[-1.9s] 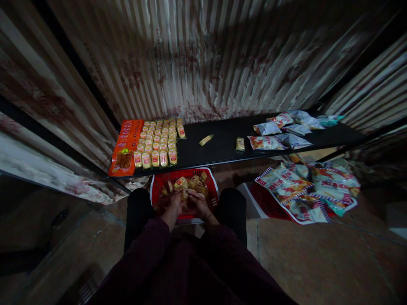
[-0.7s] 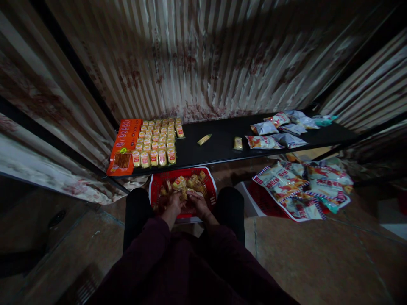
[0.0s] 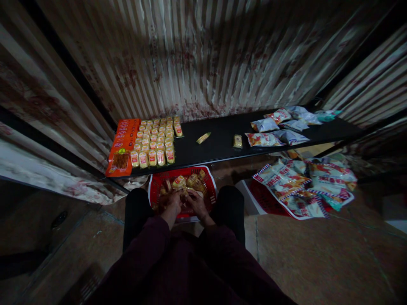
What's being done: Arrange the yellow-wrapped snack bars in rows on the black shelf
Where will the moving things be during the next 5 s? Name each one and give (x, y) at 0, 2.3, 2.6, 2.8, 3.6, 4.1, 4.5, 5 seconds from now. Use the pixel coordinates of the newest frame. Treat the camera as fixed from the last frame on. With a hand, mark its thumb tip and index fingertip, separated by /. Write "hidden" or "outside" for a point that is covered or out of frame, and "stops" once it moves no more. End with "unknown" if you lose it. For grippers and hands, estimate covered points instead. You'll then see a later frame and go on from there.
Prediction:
yellow-wrapped snack bar with red label: (184, 195) (193, 185) (196, 181) (196, 176) (190, 155) (187, 149) (186, 145) (185, 141)
left hand: (184, 191)/(183, 191) (195, 190)/(191, 186) (194, 187)/(193, 182) (194, 182)/(193, 178) (189, 163)/(188, 160) (184, 159)/(186, 155) (184, 153)/(186, 148) (183, 146)/(185, 142)
right hand: (186, 195)/(186, 192) (194, 192)/(194, 186) (197, 187)/(197, 182) (197, 183)/(198, 176) (192, 161)/(193, 156) (189, 154)/(189, 151) (188, 150)/(188, 148) (187, 147)/(187, 145)

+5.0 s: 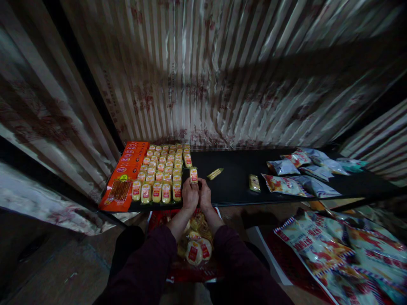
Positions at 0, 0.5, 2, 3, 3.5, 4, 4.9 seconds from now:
yellow-wrapped snack bar with red label: (194, 176) (192, 169) (189, 160) (187, 161) (188, 161) (188, 161) (187, 156)
left hand: (192, 183)/(194, 178) (193, 176)/(193, 172) (194, 168)/(195, 164) (196, 168)/(196, 164) unknown
right hand: (196, 184)/(195, 180) (196, 178)/(194, 175) (194, 168)/(194, 161) (190, 165)/(188, 162) (190, 166)/(187, 163) (190, 166)/(189, 163) (197, 160)/(195, 158)

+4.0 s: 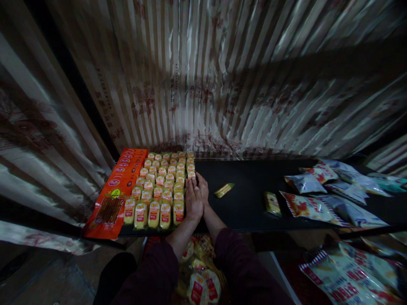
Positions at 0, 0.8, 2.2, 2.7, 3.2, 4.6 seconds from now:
left hand: (206, 180)/(206, 175) (201, 192)/(196, 180) (199, 180)/(195, 171) (201, 184)/(198, 175) (198, 166)/(194, 157) (193, 173)/(193, 166)
right hand: (194, 180)/(192, 176) (202, 173)/(199, 169) unknown

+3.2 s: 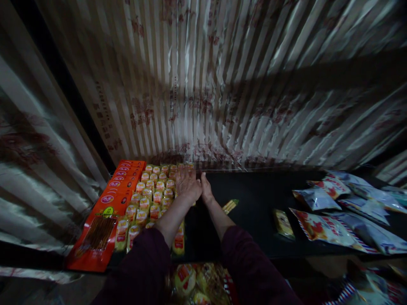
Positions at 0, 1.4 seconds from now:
left hand: (198, 181)/(194, 170) (193, 188)/(193, 180)

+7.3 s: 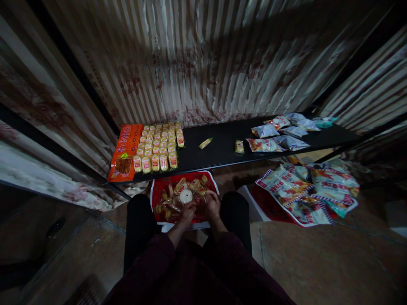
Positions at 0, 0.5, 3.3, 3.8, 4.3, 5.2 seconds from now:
left hand: (196, 207)/(197, 205) (188, 197)/(186, 193) (187, 196)/(187, 195) (183, 198)/(184, 196) unknown

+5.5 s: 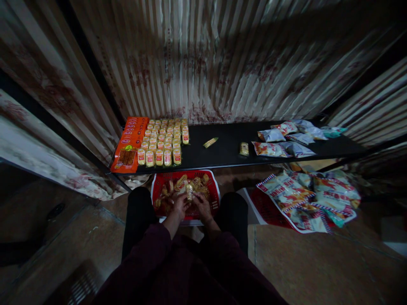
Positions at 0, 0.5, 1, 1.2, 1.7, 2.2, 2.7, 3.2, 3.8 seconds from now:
yellow-wrapped snack bar with red label: (189, 192) (192, 190) (193, 189) (193, 190) (195, 190) (197, 184) (198, 172) (197, 161) (194, 151)
left hand: (189, 195)/(187, 194) (191, 197)/(188, 194) (193, 197)/(190, 195) (194, 196)/(190, 195) (195, 195)/(192, 194) (195, 190)/(194, 189) (194, 179)/(194, 178) (193, 170)/(195, 167) (194, 164)/(194, 156)
right hand: (193, 197)/(193, 195) (195, 196)/(194, 195) (195, 196)/(194, 195) (195, 196)/(194, 194) (198, 195)/(196, 191) (199, 190)/(198, 185) (199, 179)/(199, 173) (199, 168)/(199, 164) (196, 159)/(196, 156)

